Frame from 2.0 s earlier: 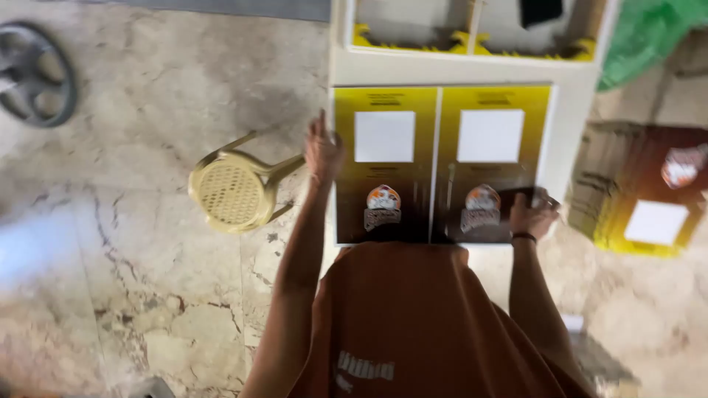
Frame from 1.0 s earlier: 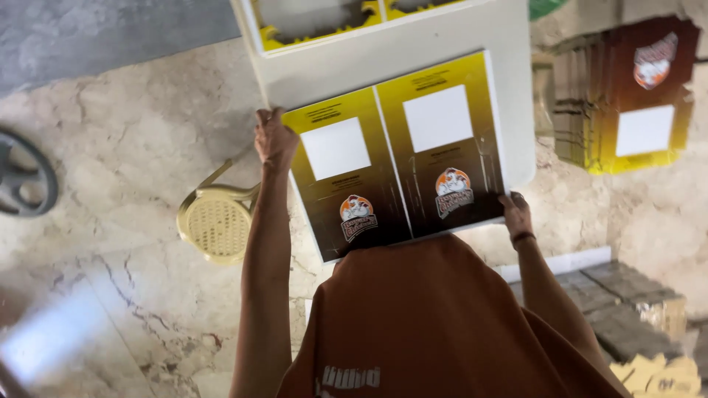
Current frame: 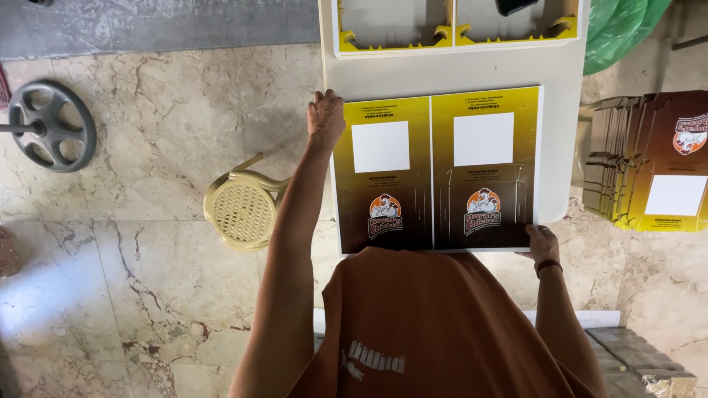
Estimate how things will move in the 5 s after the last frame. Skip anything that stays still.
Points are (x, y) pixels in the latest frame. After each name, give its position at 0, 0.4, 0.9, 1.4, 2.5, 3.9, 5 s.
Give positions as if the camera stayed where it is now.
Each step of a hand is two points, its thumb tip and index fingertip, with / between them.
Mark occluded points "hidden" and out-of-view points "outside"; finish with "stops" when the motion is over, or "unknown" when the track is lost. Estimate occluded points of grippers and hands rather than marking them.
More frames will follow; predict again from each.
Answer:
bunch of yellow and brown printed die-cut carton sheets: (431, 172) (431, 168) (434, 166) (434, 168) (419, 192) stops
left hand: (338, 115)/(340, 110) (335, 107)/(340, 97) (340, 125)/(330, 129) (358, 239)/(360, 237) (339, 256)/(324, 242) (506, 225)/(504, 178) (475, 185)/(502, 144)
right hand: (525, 223)/(527, 226) (525, 225)/(525, 229) (523, 220)/(525, 226) (520, 221)/(528, 226) (516, 252)/(503, 249) (512, 242)/(514, 260) (522, 189)/(501, 210)

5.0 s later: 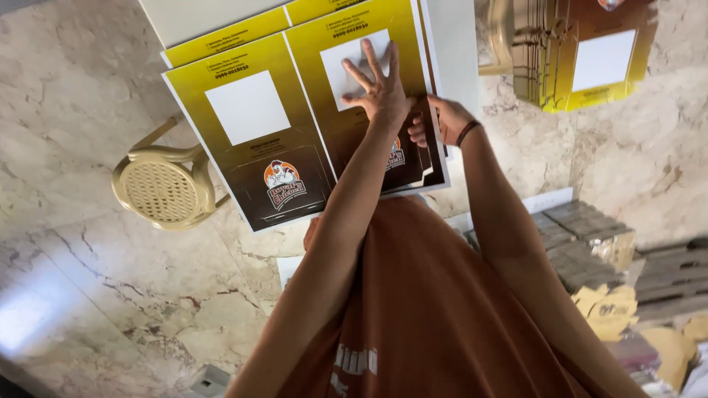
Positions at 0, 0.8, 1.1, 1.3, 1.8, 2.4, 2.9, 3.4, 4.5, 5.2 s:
left hand: (377, 100)/(393, 42) (385, 102)/(391, 41) (387, 107)/(401, 77) (381, 109)/(396, 78) (400, 103)/(405, 68) (326, 166)/(354, 146) (360, 165)/(364, 99) (318, 184)/(309, 131) (301, 201)/(287, 148) (269, 176)/(253, 148)
right hand: (426, 94)/(409, 122) (426, 79)/(415, 104) (406, 60)/(417, 85) (406, 66)/(417, 85) (407, 61)/(424, 86) (435, 183)/(430, 183) (338, 197)/(325, 218) (326, 202)/(338, 217) (281, 213)/(301, 224) (258, 227)/(254, 247)

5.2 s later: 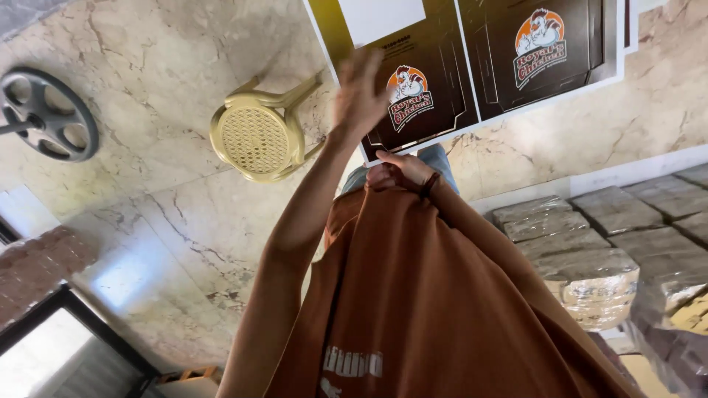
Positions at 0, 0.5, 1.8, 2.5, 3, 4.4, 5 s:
bunch of yellow and brown printed die-cut carton sheets: (460, 28) (462, 5) outside outside outside (458, 7) (464, 2)
left hand: (398, 83)/(381, 49) (360, 108)/(378, 114) (340, 48)/(366, 68) (348, 27)/(366, 45) (349, 97)/(361, 102) (349, 124)/(323, 118) (443, 32)/outside
right hand: (376, 153)/(369, 177) (388, 102)/(414, 116) (345, 67)/(382, 84) (340, 54)/(352, 53) (331, 47)/(348, 54) (464, 56)/(464, 86) (470, 31)/(463, 65)

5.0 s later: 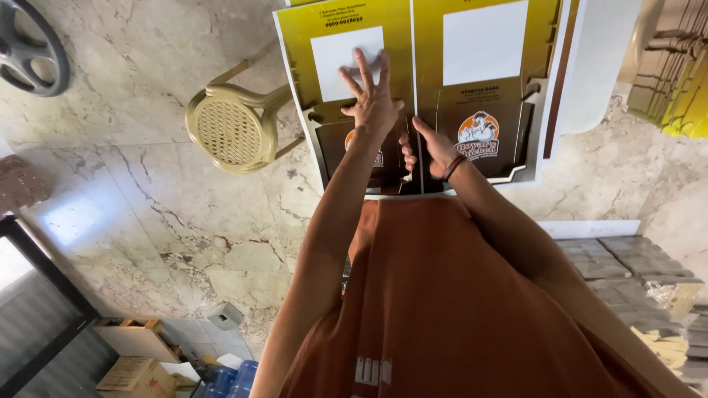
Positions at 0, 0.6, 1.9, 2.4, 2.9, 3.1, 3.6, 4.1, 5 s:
bunch of yellow and brown printed die-cut carton sheets: (415, 88) (416, 87) (414, 86) (411, 80) (410, 87) (409, 91) (406, 94) (407, 98) (405, 103)
left hand: (398, 102)/(384, 50) (373, 106)/(383, 51) (414, 113)/(428, 124) (404, 104)/(422, 119) (410, 109)/(423, 125) (408, 109)/(424, 124) (415, 119)/(417, 122) (409, 126)/(399, 125) (426, 144)/(421, 146)
right hand: (413, 117)/(402, 143) (424, 125)/(418, 154) (423, 107)/(440, 132) (423, 104)/(436, 129) (417, 99)/(427, 103) (420, 97)/(430, 97) (430, 108)/(427, 97) (436, 100)/(426, 88) (441, 118)/(456, 114)

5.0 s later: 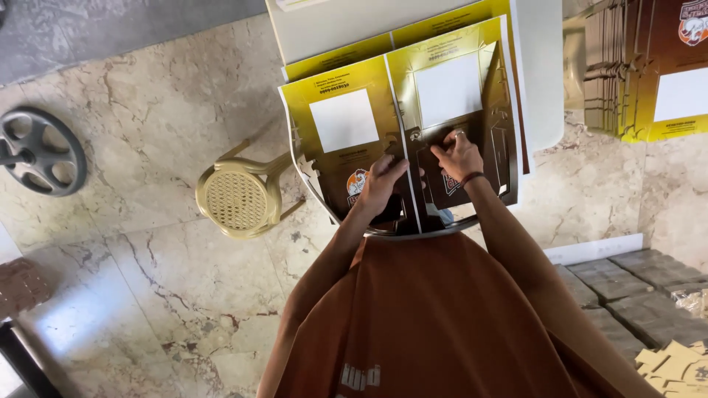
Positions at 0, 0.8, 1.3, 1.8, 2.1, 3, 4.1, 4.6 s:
bunch of yellow and brown printed die-cut carton sheets: (402, 138) (394, 142) (394, 136) (395, 148) (403, 179) (432, 148) (396, 131) (398, 133)
left hand: (428, 161)/(423, 166) (401, 159)/(405, 161) (390, 174)/(372, 175) (395, 83)/(390, 57) (408, 120)/(419, 94) (419, 224)/(412, 216) (485, 168)/(469, 134) (499, 169)/(481, 121)
right hand: (433, 149)/(445, 145) (396, 131)/(405, 133) (421, 122)/(435, 128) (443, 205)/(429, 217) (436, 233)/(417, 243) (483, 57)/(497, 45) (502, 178)/(498, 178) (505, 181)/(511, 194)

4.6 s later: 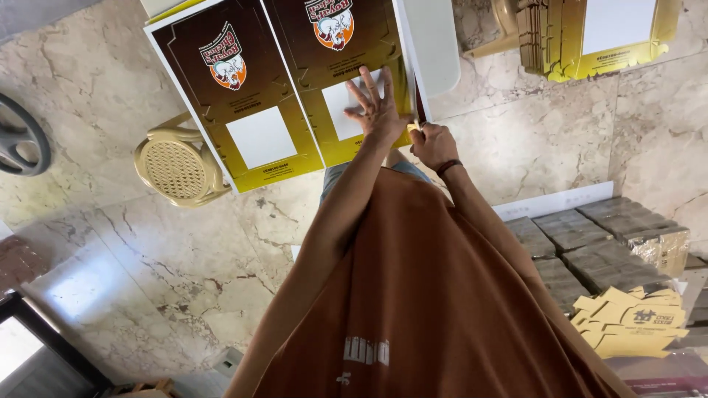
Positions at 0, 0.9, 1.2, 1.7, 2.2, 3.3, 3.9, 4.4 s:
bunch of yellow and brown printed die-cut carton sheets: (295, 86) (291, 84) (288, 79) (288, 81) (285, 87) (285, 85) (286, 88) (283, 80)
left hand: (415, 119)/(384, 66) (391, 131)/(395, 86) (387, 122)/(396, 74) (383, 111)/(393, 81) (337, 142)/(374, 127) (323, 125)/(366, 134) (321, 122)/(365, 135) (312, 123)/(359, 106)
right hand: (413, 131)/(421, 145) (407, 127)/(411, 130) (394, 137)/(406, 145) (396, 127)/(405, 144) (362, 139)/(373, 148) (333, 153)/(330, 168) (334, 153)/(332, 166) (311, 157)/(316, 177)

